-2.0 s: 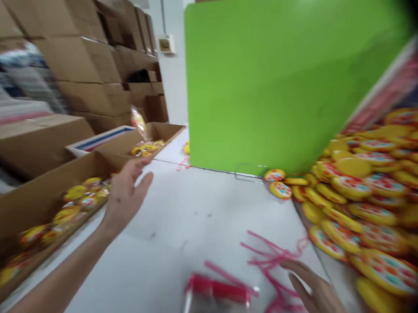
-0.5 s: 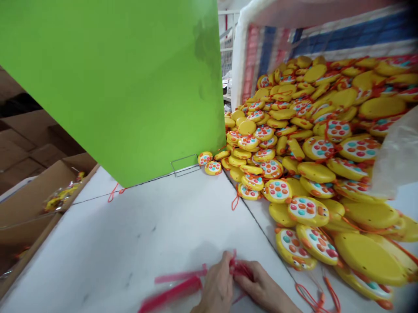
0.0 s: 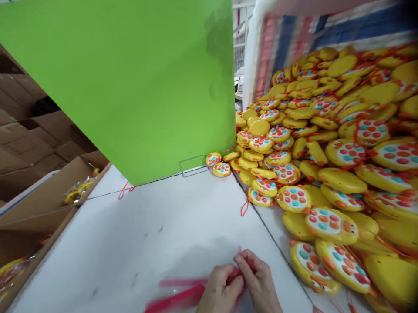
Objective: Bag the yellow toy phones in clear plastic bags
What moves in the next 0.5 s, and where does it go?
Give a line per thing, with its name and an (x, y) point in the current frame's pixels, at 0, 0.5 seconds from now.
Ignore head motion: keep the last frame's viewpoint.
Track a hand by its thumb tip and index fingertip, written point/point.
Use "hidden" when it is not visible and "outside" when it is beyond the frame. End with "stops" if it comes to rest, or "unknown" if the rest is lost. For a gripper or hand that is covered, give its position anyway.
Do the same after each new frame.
left hand: (243, 275)/(244, 277) (225, 252)/(227, 268)
right hand: (235, 256)/(240, 272) (238, 230)/(240, 240)

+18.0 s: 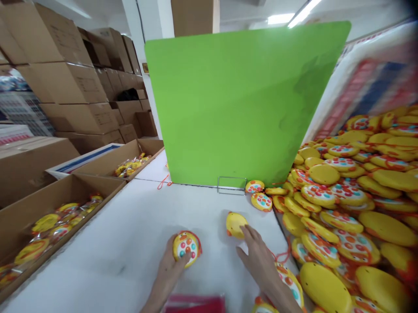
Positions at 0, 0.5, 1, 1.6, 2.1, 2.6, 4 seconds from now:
yellow toy phone: (236, 225) (226, 252) (223, 300) outside (218, 240) stops
yellow toy phone: (265, 308) (265, 308) (265, 308) (265, 308) outside outside (197, 252)
yellow toy phone: (289, 285) (289, 285) (289, 285) (289, 285) (289, 285) (289, 285) (276, 267)
left hand: (193, 249)/(181, 236) (209, 257)/(209, 248) (215, 280)/(213, 267) (215, 300)/(212, 282) (198, 277)/(204, 278) outside/(241, 296) (191, 256)/(191, 253)
right hand: (241, 248)/(237, 231) (234, 253)/(227, 245) (236, 296)/(232, 280) (232, 303)/(223, 281) outside/(257, 305) outside/(257, 301) (284, 284)/(262, 256)

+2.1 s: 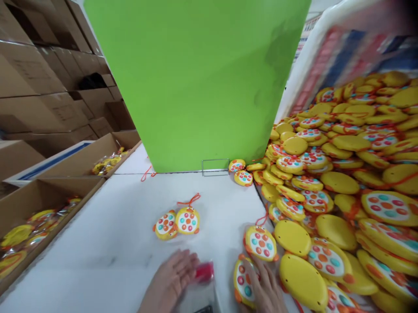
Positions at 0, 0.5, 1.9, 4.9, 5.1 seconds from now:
yellow toy phone: (246, 283) (237, 284) (181, 231) (183, 202) (183, 202)
yellow toy phone: (261, 243) (261, 243) (254, 231) (178, 250) (178, 250)
yellow toy phone: (303, 282) (303, 282) (303, 282) (234, 286) (229, 292)
left hand: (185, 252)/(191, 253) (223, 272)/(223, 259) (178, 236)/(178, 234) (233, 295)/(228, 274) (220, 275)/(219, 263)
right hand: (248, 299)/(240, 263) (243, 279)/(238, 260) (260, 242)/(243, 224) (252, 279)/(237, 266) (238, 277)/(230, 262)

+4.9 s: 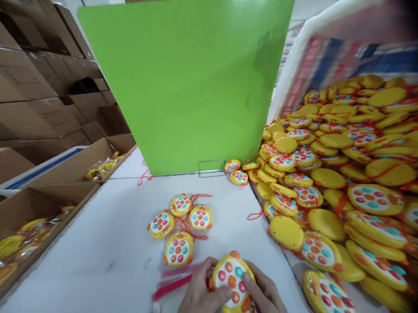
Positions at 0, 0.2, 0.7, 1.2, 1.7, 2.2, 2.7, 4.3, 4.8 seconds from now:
yellow toy phone: (232, 280) (228, 287) (220, 259) (218, 271) (190, 252) (182, 215) stops
yellow toy phone: (287, 233) (287, 233) (287, 233) (287, 233) (287, 233) (280, 228) (251, 248) (191, 236) (179, 219)
yellow toy phone: (329, 296) (329, 296) (329, 296) (329, 296) (329, 296) (329, 296) (329, 296) (329, 296) (322, 288)
left hand: (231, 289)/(226, 271) (219, 272)/(218, 262) (219, 262)/(217, 255) (217, 270)/(209, 249) (194, 245)/(190, 238) (197, 248)/(199, 244) (231, 251)/(239, 251) (197, 240)/(185, 228) (175, 233)/(180, 222)
right hand: (249, 273)/(235, 263) (236, 273)/(228, 260) (230, 272)/(228, 254) (231, 269)/(224, 258) (252, 257)/(249, 244) (287, 238)/(274, 217) (262, 250)/(248, 227) (262, 284)/(259, 269) (303, 291)/(315, 270)

